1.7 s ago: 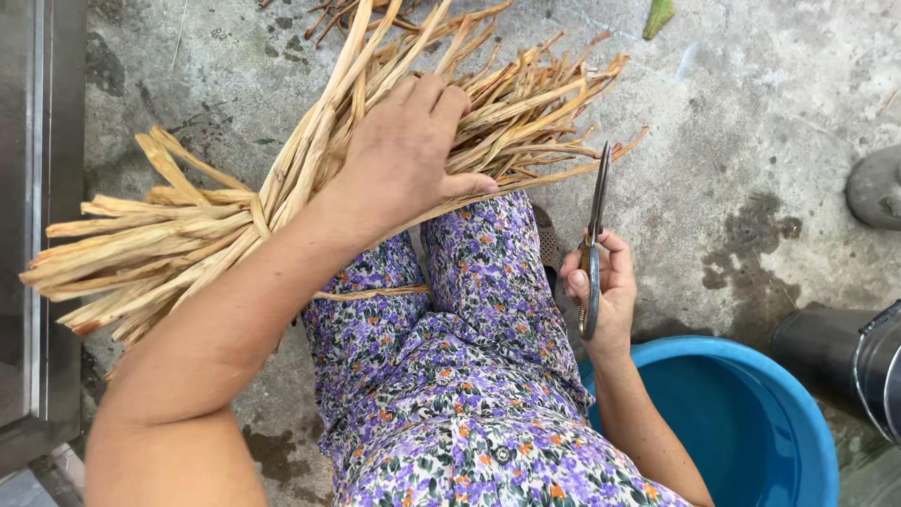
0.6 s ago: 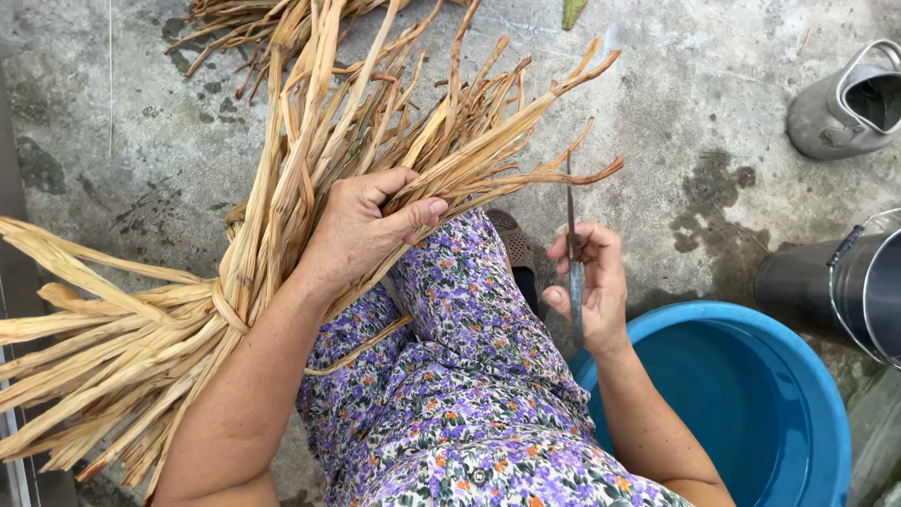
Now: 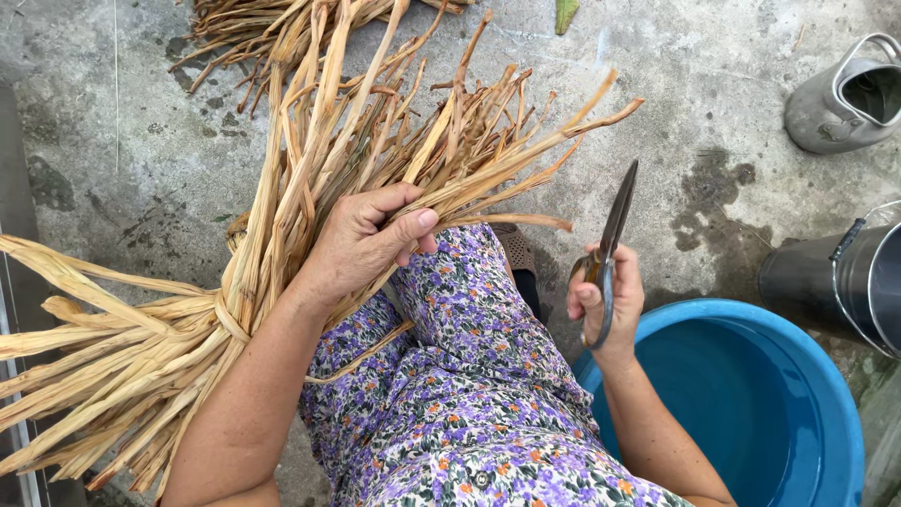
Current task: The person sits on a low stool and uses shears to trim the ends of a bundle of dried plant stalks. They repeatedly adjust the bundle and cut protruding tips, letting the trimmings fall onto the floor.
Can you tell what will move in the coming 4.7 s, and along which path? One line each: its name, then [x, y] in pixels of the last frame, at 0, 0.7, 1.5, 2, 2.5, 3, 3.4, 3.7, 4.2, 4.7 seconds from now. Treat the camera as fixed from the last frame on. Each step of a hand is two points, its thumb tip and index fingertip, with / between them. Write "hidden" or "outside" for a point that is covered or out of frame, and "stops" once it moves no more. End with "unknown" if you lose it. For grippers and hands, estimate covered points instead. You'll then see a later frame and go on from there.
tied bundle of dried plant stalks: [282, 251] [269, 252] [267, 263] [262, 272] [265, 276] [263, 279] [266, 283] [268, 284] [253, 279] [249, 272]
large metal shears: [604, 259] [604, 230] [587, 242] [558, 269] [533, 263] [567, 253] [558, 242] [587, 247] [499, 317] [530, 296]
left hand: [432, 214]/[441, 223] [415, 220]/[423, 231] [432, 244]/[442, 212] [428, 234]/[436, 205] [435, 245]/[443, 212] [435, 246]/[443, 212] [438, 259]/[453, 224] [448, 277]/[458, 240] [395, 241]/[368, 202] [388, 236]/[368, 214]
right hand: [583, 287]/[592, 249] [575, 253]/[589, 222] [550, 271]/[578, 229] [527, 304]/[560, 251] [507, 300]/[535, 256] [532, 282]/[565, 233] [526, 269]/[554, 226] [551, 272]/[578, 244] [488, 345]/[503, 309] [522, 333]/[541, 295]

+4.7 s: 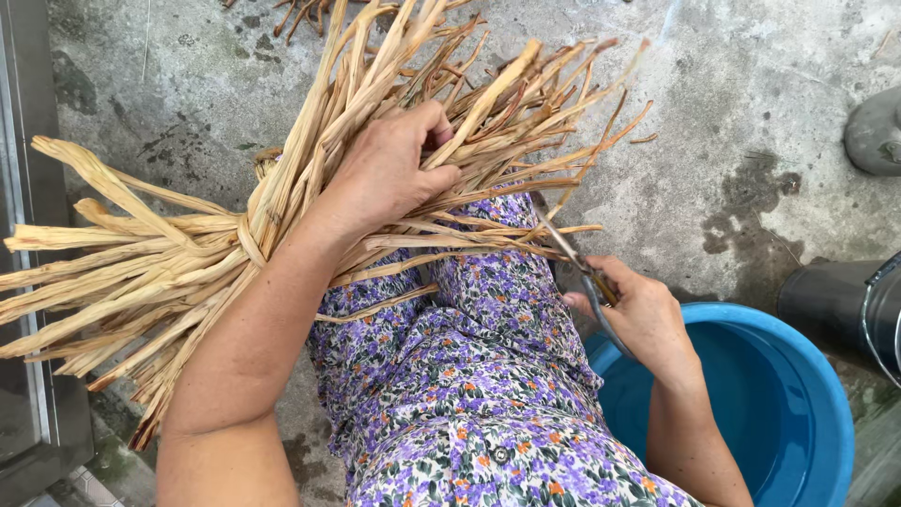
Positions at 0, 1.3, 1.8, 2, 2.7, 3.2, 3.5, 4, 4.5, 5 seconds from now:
large metal shears: [580, 265] [545, 242] [535, 243] [536, 235] [537, 230] [546, 224] [534, 237] [529, 207] [528, 202] [604, 209]
left hand: [453, 175]/[435, 148] [464, 146]/[454, 125] [448, 144]/[439, 119] [457, 152]/[443, 122] [461, 155]/[443, 120] [459, 150]/[448, 123] [457, 149]/[448, 121] [469, 155]/[446, 123] [472, 155]/[450, 121] [477, 168]/[458, 116]
right hand: [568, 301]/[591, 265] [516, 278]/[531, 235] [510, 283]/[520, 240] [506, 273]/[519, 230] [505, 265]/[520, 219] [513, 255]/[528, 223] [501, 271]/[518, 224] [501, 244]/[525, 196] [500, 242]/[536, 189] [566, 230]/[584, 202]

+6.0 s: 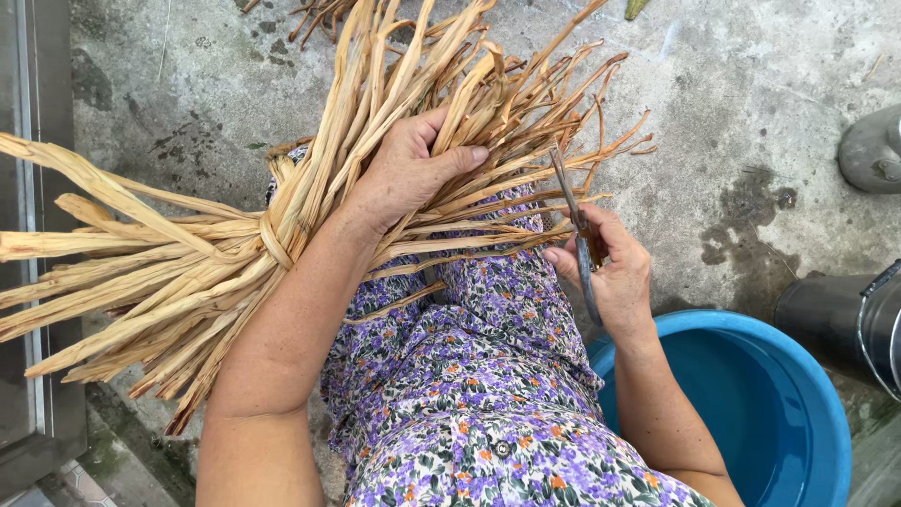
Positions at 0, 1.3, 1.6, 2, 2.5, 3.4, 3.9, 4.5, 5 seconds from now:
tied bundle of dried plant stalks: [325, 193] [332, 185] [334, 192] [333, 194] [332, 205] [333, 206] [339, 202] [341, 204] [348, 196]
large metal shears: [580, 228] [649, 174] [671, 161] [713, 185] [618, 273] [584, 249] [663, 231] [633, 238] [712, 196]
left hand: [483, 156]/[493, 127] [498, 162]/[501, 138] [508, 180]/[510, 146] [518, 191]/[525, 140] [515, 195]/[508, 176] [516, 193]/[519, 151] [528, 228]/[559, 206] [486, 215]/[507, 208] [468, 177]/[469, 189]
right hand: [543, 253]/[570, 209] [598, 201]/[632, 159] [616, 189]/[652, 148] [665, 196]/[688, 175] [578, 301]/[613, 251] [550, 267]/[573, 228] [628, 249]/[637, 219] [633, 265]/[608, 234] [654, 213]/[690, 182]

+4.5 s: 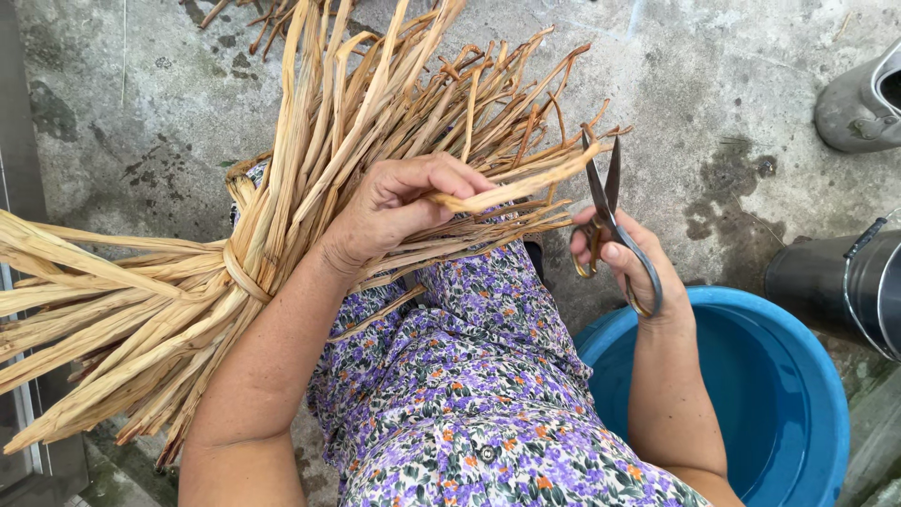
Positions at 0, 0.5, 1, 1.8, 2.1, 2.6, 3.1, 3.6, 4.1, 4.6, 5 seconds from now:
tied bundle of dried plant stalks: [296, 217] [305, 207] [300, 224] [284, 211] [245, 199] [246, 213] [258, 214] stops
large metal shears: [607, 223] [680, 173] [697, 208] [527, 263] [530, 255] [584, 219] [587, 148] [583, 174] [685, 201] [524, 166] [542, 168]
left hand: [450, 213]/[468, 205] [430, 176]/[431, 188] [480, 291]/[502, 265] [449, 198]/[433, 161] [389, 132]/[396, 87] [404, 127]/[414, 100] [420, 148]/[411, 113] [413, 136]/[404, 92] [409, 124]/[403, 97] [418, 139]/[408, 102] [416, 137]/[406, 105]
right hand: [608, 250]/[582, 220] [623, 196]/[658, 161] [646, 220]/[671, 195] [518, 299]/[533, 254] [517, 288]/[536, 248] [548, 247]/[574, 193] [549, 191]/[571, 133] [538, 210]/[562, 158] [620, 203]/[653, 169] [494, 206]/[522, 149] [511, 212]/[527, 168]

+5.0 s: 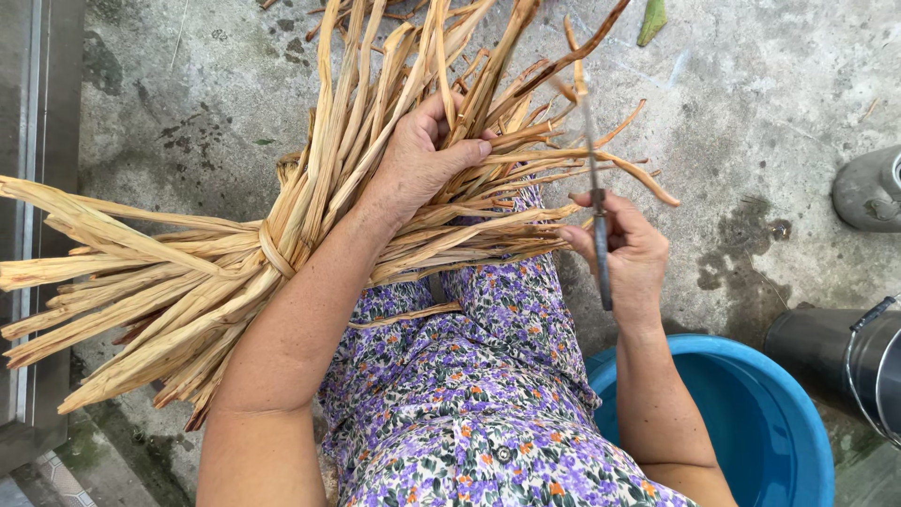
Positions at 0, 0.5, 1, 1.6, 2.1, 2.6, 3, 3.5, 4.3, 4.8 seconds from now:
large metal shears: [595, 197] [573, 198] [556, 205] [603, 191] [593, 211] [584, 190] [613, 185] [629, 170] [646, 160] [669, 179]
left hand: [486, 150]/[481, 119] [481, 132]/[476, 99] [489, 143]/[478, 98] [501, 156]/[498, 138] [489, 140]/[497, 129] [503, 153]/[507, 124] [505, 157]/[510, 125] [516, 164]/[528, 125] [514, 173]/[525, 138] [513, 170]/[528, 129]
right hand: [559, 233]/[581, 195] [541, 234]/[576, 191] [532, 236]/[562, 197] [566, 220]/[596, 176] [556, 241]/[581, 198] [552, 225]/[567, 187] [568, 216]/[590, 180] [585, 212]/[615, 160] [610, 214]/[634, 152] [632, 206]/[646, 175]

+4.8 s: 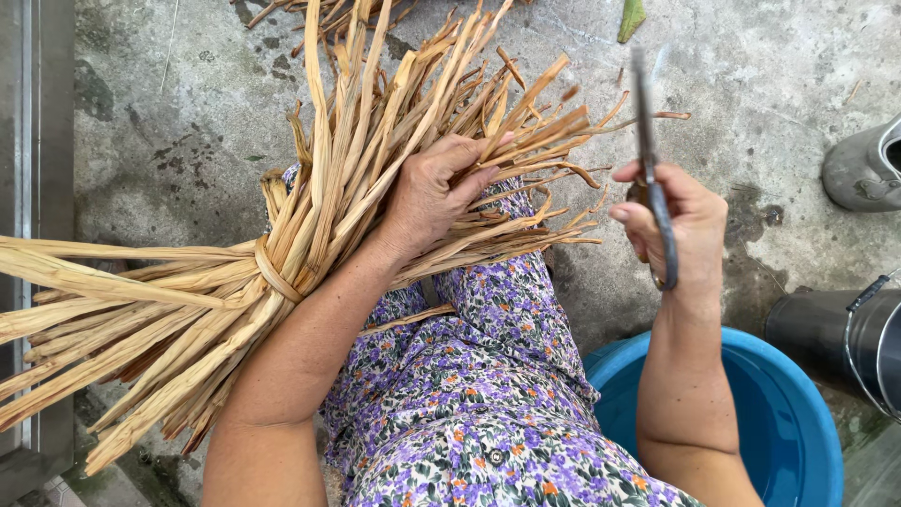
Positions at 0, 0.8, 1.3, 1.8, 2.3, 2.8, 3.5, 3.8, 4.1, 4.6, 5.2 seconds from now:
large metal shears: [649, 176] [638, 194] [649, 252] [646, 250] [627, 255] [645, 200] [612, 277] [677, 253] [646, 250] [672, 238] [553, 267]
left hand: [495, 175]/[507, 134] [484, 168]/[484, 139] [501, 186]/[500, 145] [501, 240]/[496, 216] [500, 196]/[513, 175] [506, 209]/[518, 191] [485, 188]/[495, 171] [486, 191]/[496, 171] [493, 201]/[506, 178] [518, 244]/[527, 230] [472, 194]/[455, 165]
right hand: [614, 204]/[628, 173] [603, 207]/[617, 193] [627, 259]/[630, 248] [626, 258]/[626, 244] [593, 273]/[611, 238] [604, 231]/[624, 195] [593, 297]/[593, 270] [648, 263]/[649, 243] [613, 274]/[632, 241] [639, 247]/[648, 228] [536, 289]/[555, 257]

